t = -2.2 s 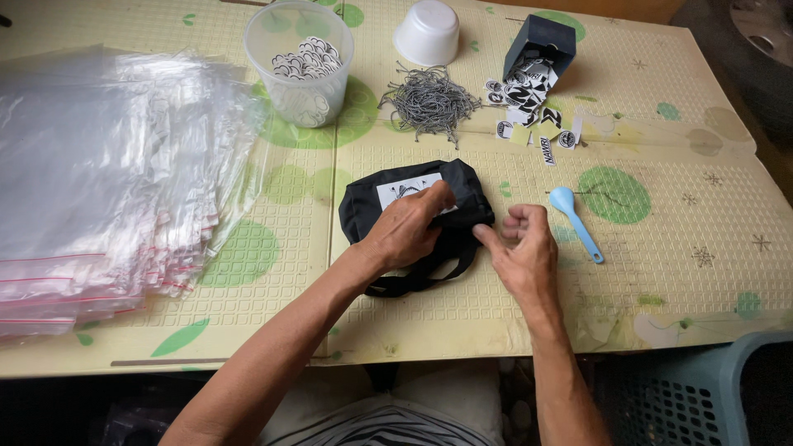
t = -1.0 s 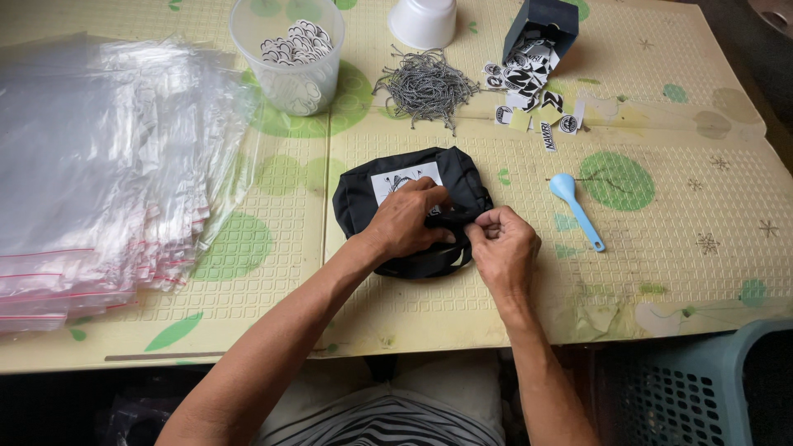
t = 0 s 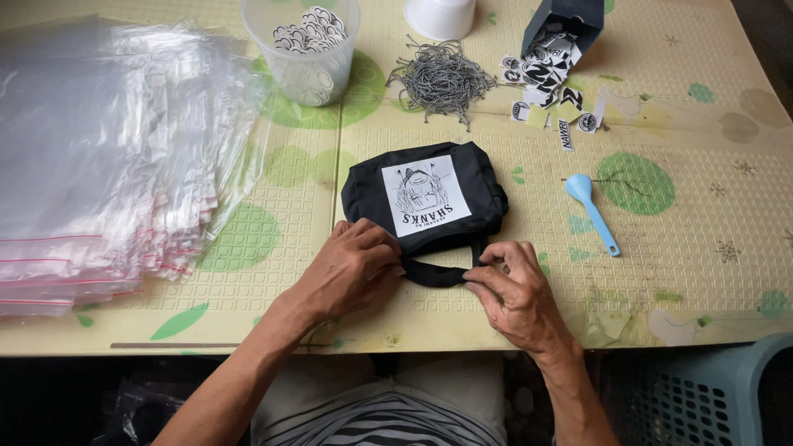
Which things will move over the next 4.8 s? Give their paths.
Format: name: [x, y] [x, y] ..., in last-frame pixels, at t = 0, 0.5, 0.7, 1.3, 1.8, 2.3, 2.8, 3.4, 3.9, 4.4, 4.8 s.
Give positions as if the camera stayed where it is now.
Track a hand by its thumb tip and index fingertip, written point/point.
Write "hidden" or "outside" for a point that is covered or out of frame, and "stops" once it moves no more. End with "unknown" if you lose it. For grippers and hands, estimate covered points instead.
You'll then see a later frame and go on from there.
left hand: [397, 270]/[398, 270] [429, 264]/[436, 268] [426, 277]/[431, 263] [428, 278]/[426, 270] [423, 275]/[424, 266] [442, 258]/[446, 252] [425, 245]/[443, 251] [443, 266]/[443, 254] [411, 284]/[410, 265] [410, 283]/[410, 267] [405, 257]/[409, 259]
right hand: [467, 281]/[468, 279] [468, 274]/[465, 270] [473, 273]/[470, 272] [473, 248]/[483, 247] [491, 252]/[491, 235] [490, 238]/[490, 235] [481, 239]/[484, 236] [489, 237]/[492, 234] [500, 232]/[503, 235] [456, 268]/[450, 248] [452, 269]/[449, 268]

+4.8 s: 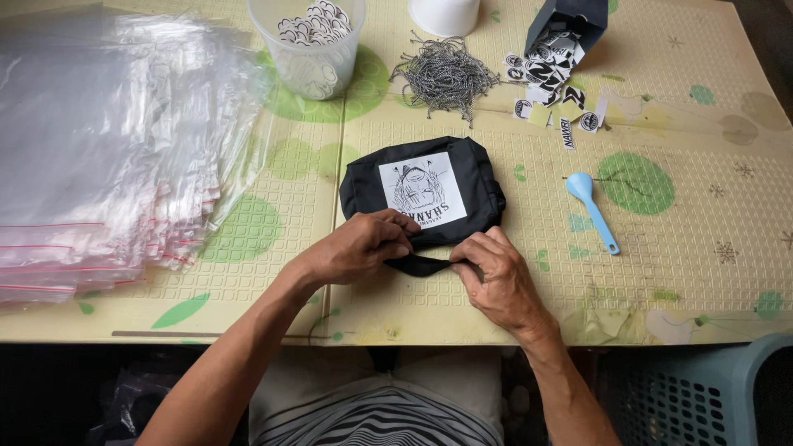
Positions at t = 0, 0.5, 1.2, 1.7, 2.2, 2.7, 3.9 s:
left hand: [406, 251]/[410, 254] [409, 255]/[406, 255] [409, 257]/[406, 256] [408, 265]/[407, 264] [401, 266]/[404, 261] [450, 254]/[450, 258] [465, 243]/[470, 229]
right hand: [453, 264]/[449, 263] [447, 267]/[447, 263] [453, 263]/[461, 270] [459, 256]/[461, 248] [470, 254]/[471, 243] [485, 245]/[499, 241] [495, 269]/[489, 264]

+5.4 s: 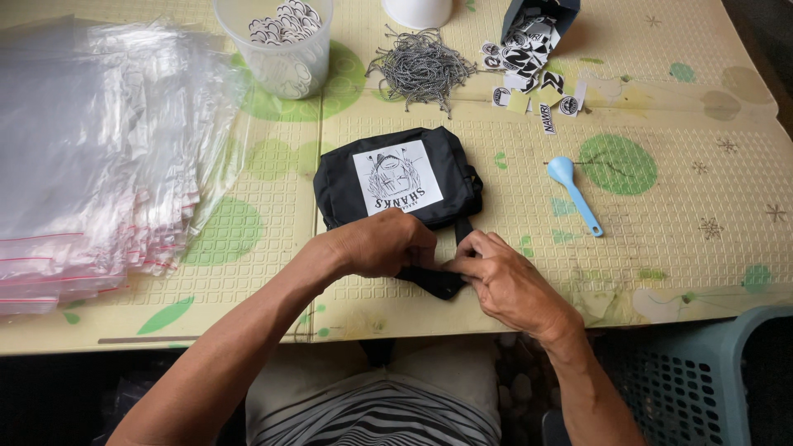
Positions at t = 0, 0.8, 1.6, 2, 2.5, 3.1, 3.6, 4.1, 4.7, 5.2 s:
left hand: [405, 260]/[425, 269] [403, 251]/[419, 239] [442, 243]/[454, 228] [405, 253]/[429, 242] [427, 269]/[438, 261] [450, 213]/[441, 199] [457, 249]/[449, 223] [483, 186]/[481, 189] [423, 229]/[432, 226] [383, 256]/[393, 248]
right hand: [462, 273]/[447, 274] [478, 252]/[482, 261] [457, 242]/[484, 215] [457, 229]/[466, 232] [455, 226]/[485, 214] [453, 230]/[455, 221] [460, 224]/[473, 214] [485, 228]/[499, 213] [456, 249]/[452, 246] [454, 273]/[448, 260]

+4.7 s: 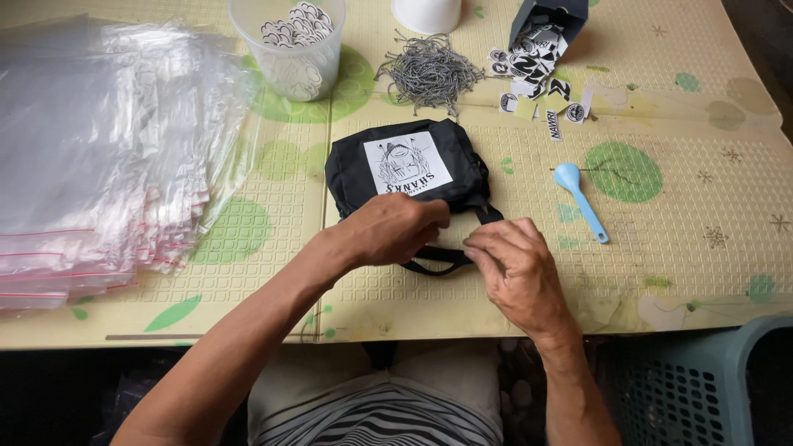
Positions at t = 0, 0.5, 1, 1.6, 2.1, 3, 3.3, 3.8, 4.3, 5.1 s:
left hand: [432, 231]/[441, 228] [392, 257]/[402, 249] [394, 261]/[404, 253] [394, 263]/[403, 256] [370, 237]/[392, 232] [356, 243]/[361, 244] [356, 244]/[356, 246] [376, 246]/[374, 245] [374, 242]/[380, 237] [372, 242]/[383, 232]
right hand: [465, 252]/[461, 248] [461, 276]/[456, 263] [458, 283]/[455, 266] [448, 266]/[443, 263] [455, 260]/[449, 257] [454, 263]/[451, 261] [471, 256]/[470, 252] [455, 218]/[444, 222] [442, 200]/[442, 204] [457, 162]/[465, 155]

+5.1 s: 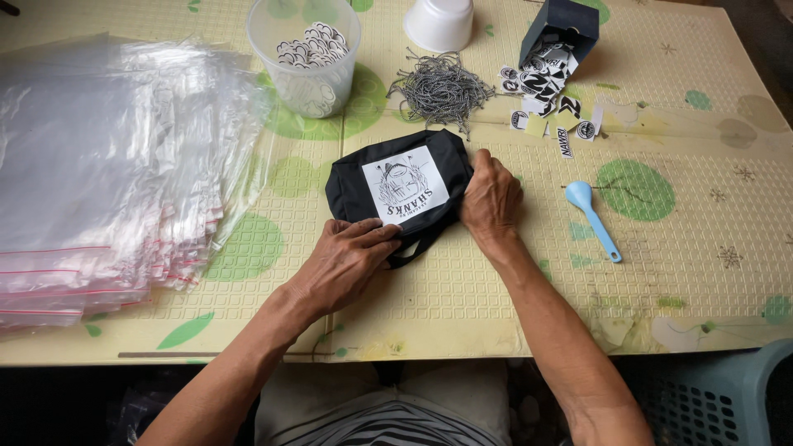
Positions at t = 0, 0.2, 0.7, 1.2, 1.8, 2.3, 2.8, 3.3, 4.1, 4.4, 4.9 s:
left hand: [385, 260]/[396, 249] [387, 259]/[397, 247] [385, 255]/[394, 250] [384, 254]/[391, 256] [383, 252]/[388, 258] [386, 258]/[388, 261] [383, 253]/[381, 252] [382, 259]/[380, 252] [354, 253]/[357, 237] [358, 242]/[366, 230] [364, 240]/[367, 231]
right hand: [468, 178]/[477, 171] [461, 191]/[475, 172] [477, 207]/[483, 194] [439, 253]/[447, 253] [437, 254]/[444, 246] [452, 242]/[466, 235] [478, 222]/[482, 225] [422, 248]/[422, 242] [371, 257]/[381, 256] [381, 250]/[385, 258] [375, 254]/[379, 257]

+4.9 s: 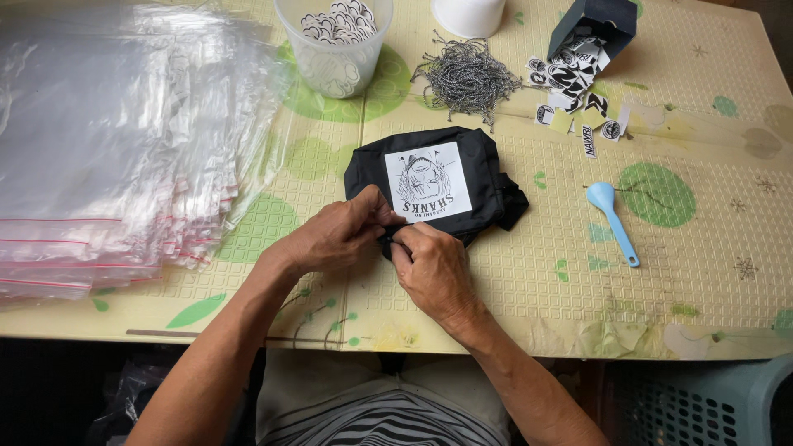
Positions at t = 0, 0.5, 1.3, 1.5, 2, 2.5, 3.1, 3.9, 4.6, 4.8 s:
left hand: [384, 230]/[387, 221] [378, 240]/[391, 219] [382, 232]/[391, 223] [386, 225]/[390, 214] [389, 217]/[385, 206] [383, 232]/[390, 229] [450, 233]/[453, 218] [454, 232]/[453, 222] stops
right hand: [393, 245]/[396, 248] [410, 239]/[413, 242] [411, 243]/[408, 255] [405, 241]/[401, 238] [393, 235]/[407, 239] [418, 239]/[425, 246] [480, 233]/[498, 224] [503, 200]/[524, 192] [491, 242]/[506, 226] [502, 233]/[510, 222]

